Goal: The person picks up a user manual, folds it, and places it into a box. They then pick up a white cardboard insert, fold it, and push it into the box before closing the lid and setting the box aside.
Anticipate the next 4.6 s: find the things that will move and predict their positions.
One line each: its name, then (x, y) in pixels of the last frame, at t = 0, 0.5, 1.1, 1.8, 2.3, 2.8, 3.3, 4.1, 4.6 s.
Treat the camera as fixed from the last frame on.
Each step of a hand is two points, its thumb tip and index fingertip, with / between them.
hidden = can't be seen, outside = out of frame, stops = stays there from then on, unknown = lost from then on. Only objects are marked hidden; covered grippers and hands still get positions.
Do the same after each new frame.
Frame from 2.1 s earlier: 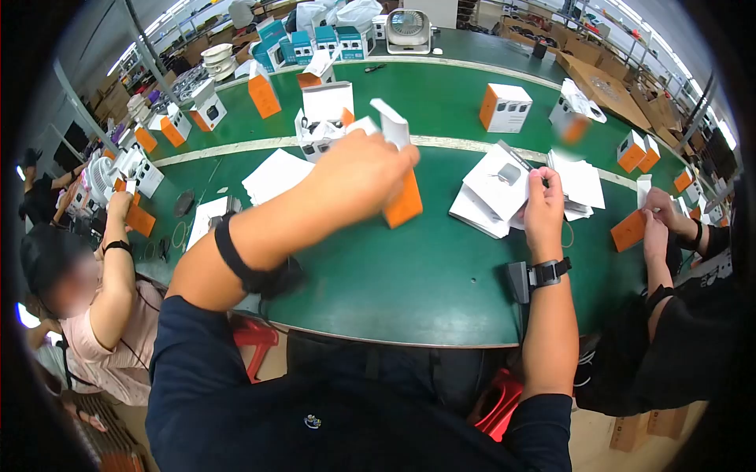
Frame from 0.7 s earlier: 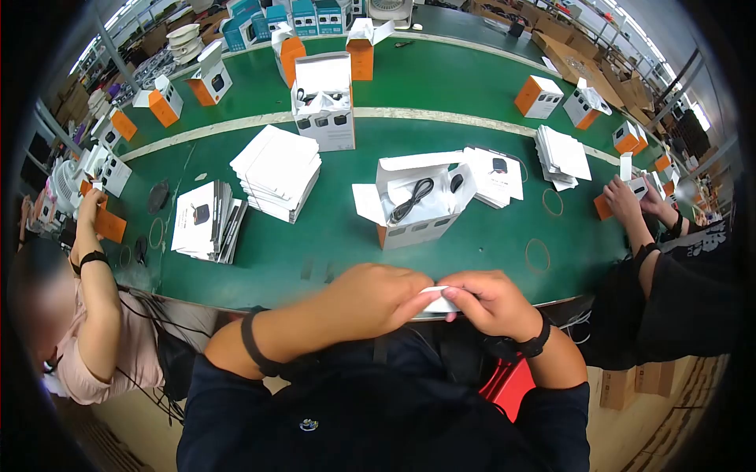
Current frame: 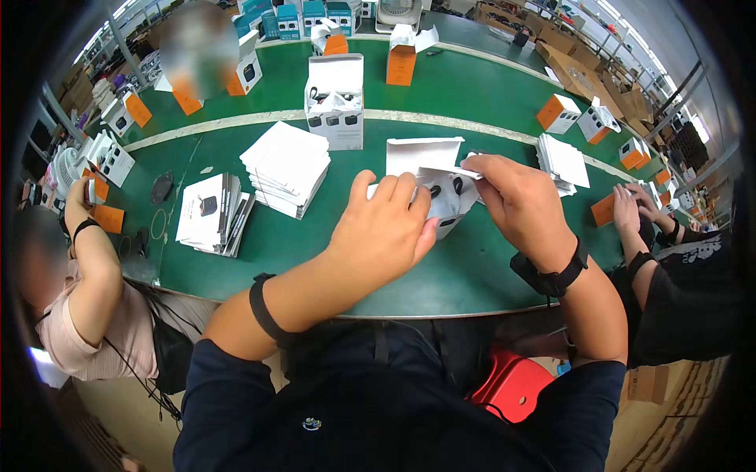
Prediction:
white and orange product box: (431, 201) (424, 199) (426, 183) (414, 181) (421, 207) (421, 206) (461, 101) (531, 98) (531, 98)
white and orange product box: (242, 71) (242, 71) (242, 71) (242, 71) (242, 71) (242, 71) (242, 71) (412, 68) (427, 137)
white user manual: (455, 172) (429, 181) hidden hidden hidden hidden hidden hidden hidden
left hand: (424, 223)/(420, 193) (421, 227)/(420, 205) (428, 227)/(415, 208) (388, 223)/(395, 182) (408, 219)/(431, 190) (402, 231)/(432, 204) (451, 113)/(452, 77) (398, 53)/(393, 50) (415, 110)/(456, 86)
right hand: (480, 183)/(472, 169) (459, 190)/(453, 184) (436, 180)/(449, 180) (476, 191)/(469, 184) (447, 190)/(439, 167) (446, 239)/(435, 215) (501, 173)/(519, 154) (510, 172)/(524, 158) (515, 170)/(516, 165)

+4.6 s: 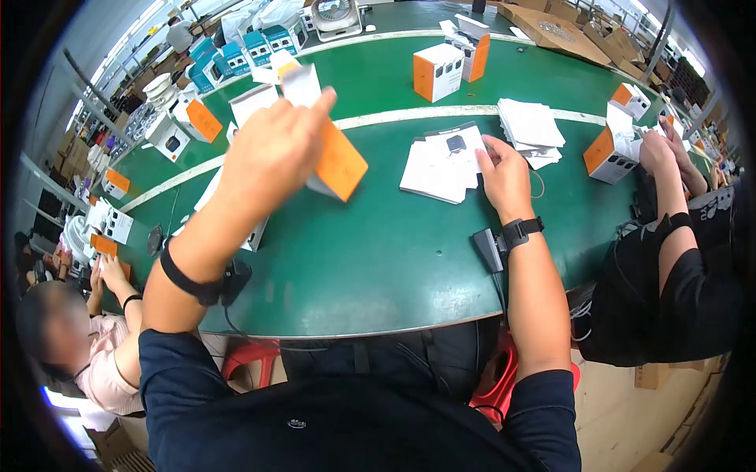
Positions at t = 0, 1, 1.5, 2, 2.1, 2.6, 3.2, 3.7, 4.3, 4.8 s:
white and orange product box: (325, 156) (342, 209) (332, 202) (308, 218) (308, 218) (308, 218) (306, 219) (332, 218) (327, 206) (331, 215)
white user manual: (458, 150) (441, 162) (454, 140) (377, 263) (378, 268) (338, 312) (364, 212) (294, 195) hidden hidden
left hand: (306, 132)/(333, 92) (319, 263)/(323, 224) (337, 254)/(339, 235) (354, 285)/(362, 291) (355, 277)/(364, 287) (318, 294)/(350, 292) (292, 226)/(291, 195) (322, 243)/(313, 221) (323, 249)/(316, 222) (269, 214)/(273, 185)
right hand: (479, 152)/(483, 145) (444, 196)/(463, 156) (477, 143)/(476, 138) (411, 255)/(425, 255) (406, 259)/(412, 251) (393, 308)/(368, 273) (395, 213)/(391, 197) (324, 190)/(327, 180) (333, 215)/(333, 207) (396, 193)/(391, 178)

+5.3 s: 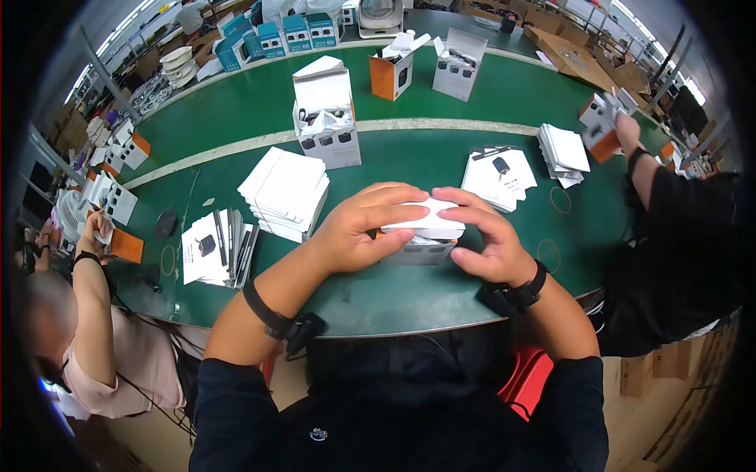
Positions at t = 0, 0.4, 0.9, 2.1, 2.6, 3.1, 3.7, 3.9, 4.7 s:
white and orange product box: (423, 230) (424, 228) (435, 211) (505, 92) stops
white and orange product box: (391, 73) (391, 73) (391, 73) (509, 92) (401, 177) (412, 195) (412, 195) (412, 195) (419, 194)
white user manual: (502, 171) (502, 171) (502, 171) (520, 149) (507, 150) (491, 251) (444, 280) (445, 252) (429, 160)
left hand: (403, 239)/(426, 214) (401, 267)/(430, 236) (414, 240)/(443, 203) (495, 55)/(492, 51) (439, 206)/(454, 182) (467, 272)/(479, 246) (403, 275)/(447, 249) (411, 256)/(431, 221) (402, 199)/(405, 184)
right hand: (454, 245)/(440, 214) (449, 256)/(437, 241) (458, 244)/(451, 211) (540, 151)/(542, 143) (534, 145)/(524, 135) (496, 258)/(518, 213) (453, 275)/(439, 265) (461, 257)/(449, 246) (453, 163)/(460, 160)

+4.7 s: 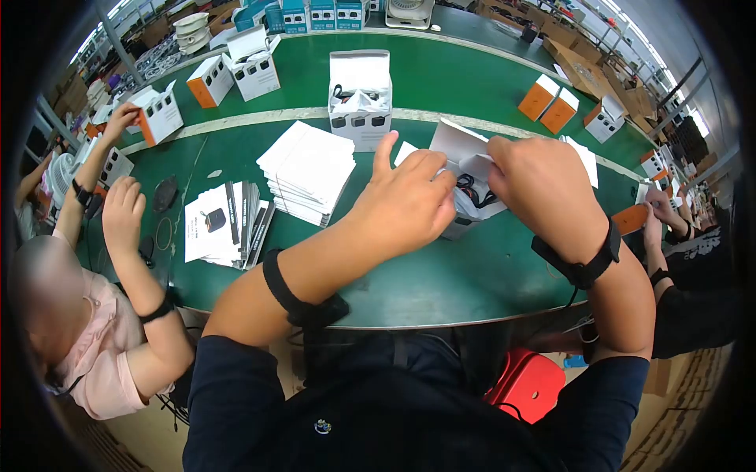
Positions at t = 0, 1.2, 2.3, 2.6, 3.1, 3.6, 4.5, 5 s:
white and orange product box: (461, 195) (455, 177) (451, 197) (452, 195) (488, 130) (490, 92) (529, 98) (529, 98)
white and orange product box: (254, 71) (254, 71) (254, 71) (254, 71) (254, 71) (254, 71) (451, 157) (408, 154)
white user manual: hidden hidden (518, 155) (518, 155) (519, 158) (509, 159) (521, 159) (445, 208)
left hand: (444, 197)/(447, 182) (440, 203)/(448, 183) (436, 203)/(448, 174) (430, 215)/(450, 199) (460, 148)/(469, 115) (474, 94)/(477, 73) (437, 178)/(440, 160) (406, 191)/(434, 196)
right hand: (503, 169)/(510, 167) (466, 173)/(471, 171) (459, 191)/(458, 163) (467, 222)/(463, 204) (514, 169)/(527, 154) (518, 170)/(523, 168) (531, 171)/(527, 164) (468, 211)/(450, 200)

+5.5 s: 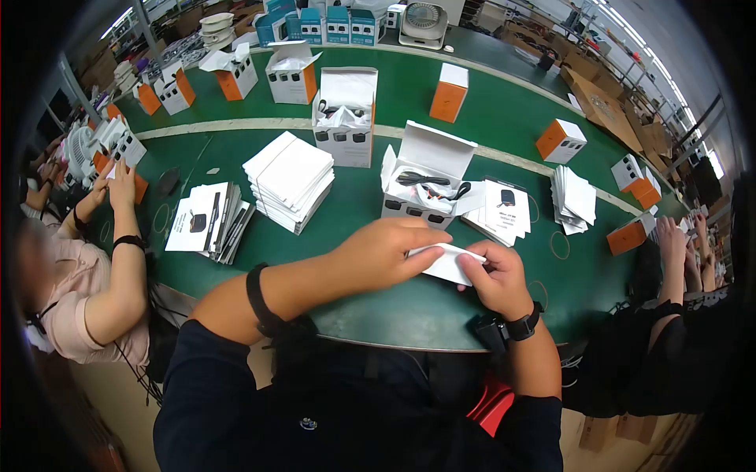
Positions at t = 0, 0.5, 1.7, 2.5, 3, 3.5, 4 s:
white and orange product box: (423, 191) (431, 189) (425, 174) (417, 190) (422, 211) stops
white user manual: (449, 263) (466, 170) hidden hidden hidden hidden hidden
left hand: (433, 252)/(446, 242) (429, 206)/(426, 179) (425, 208)/(417, 185) (382, 129)/(383, 108) (416, 212)/(435, 186) (406, 225)/(440, 217) (411, 225)/(442, 207)
right hand: (459, 260)/(455, 256) (491, 162)/(495, 146) (437, 168)/(442, 173) (502, 192)/(495, 183) (445, 198)/(449, 175) (448, 227)/(441, 204) (446, 227)/(437, 210)

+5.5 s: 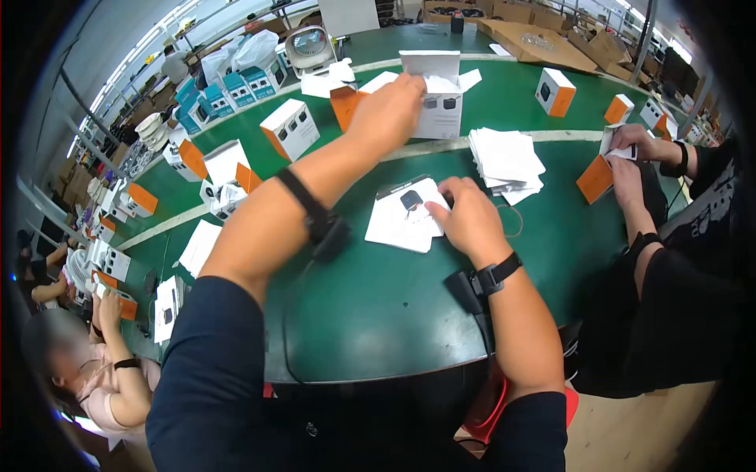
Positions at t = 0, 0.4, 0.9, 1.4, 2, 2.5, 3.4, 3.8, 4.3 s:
white and orange product box: (437, 109) (315, 201) (287, 227) (297, 229) (297, 229) (297, 229) (292, 208) (291, 211) (287, 203)
white user manual: (416, 205) (407, 209) (393, 217) (394, 167) (298, 294) (286, 251) (234, 215) (244, 210) hidden
left hand: (420, 102)/(418, 96) (292, 204)/(289, 196) (264, 244)/(262, 237) (272, 266)/(264, 249) (296, 294)/(320, 281) (270, 270)/(268, 235) (285, 246)/(269, 223) (284, 249)/(268, 223) (281, 248)/(266, 217)
right hand: (431, 208)/(444, 196) (411, 222)/(437, 195) (398, 259)/(415, 209) (445, 172)/(439, 172) (350, 290)/(347, 272) (334, 251)/(334, 236) (277, 202)/(276, 201) (278, 199)/(279, 194) (270, 206)/(275, 202)

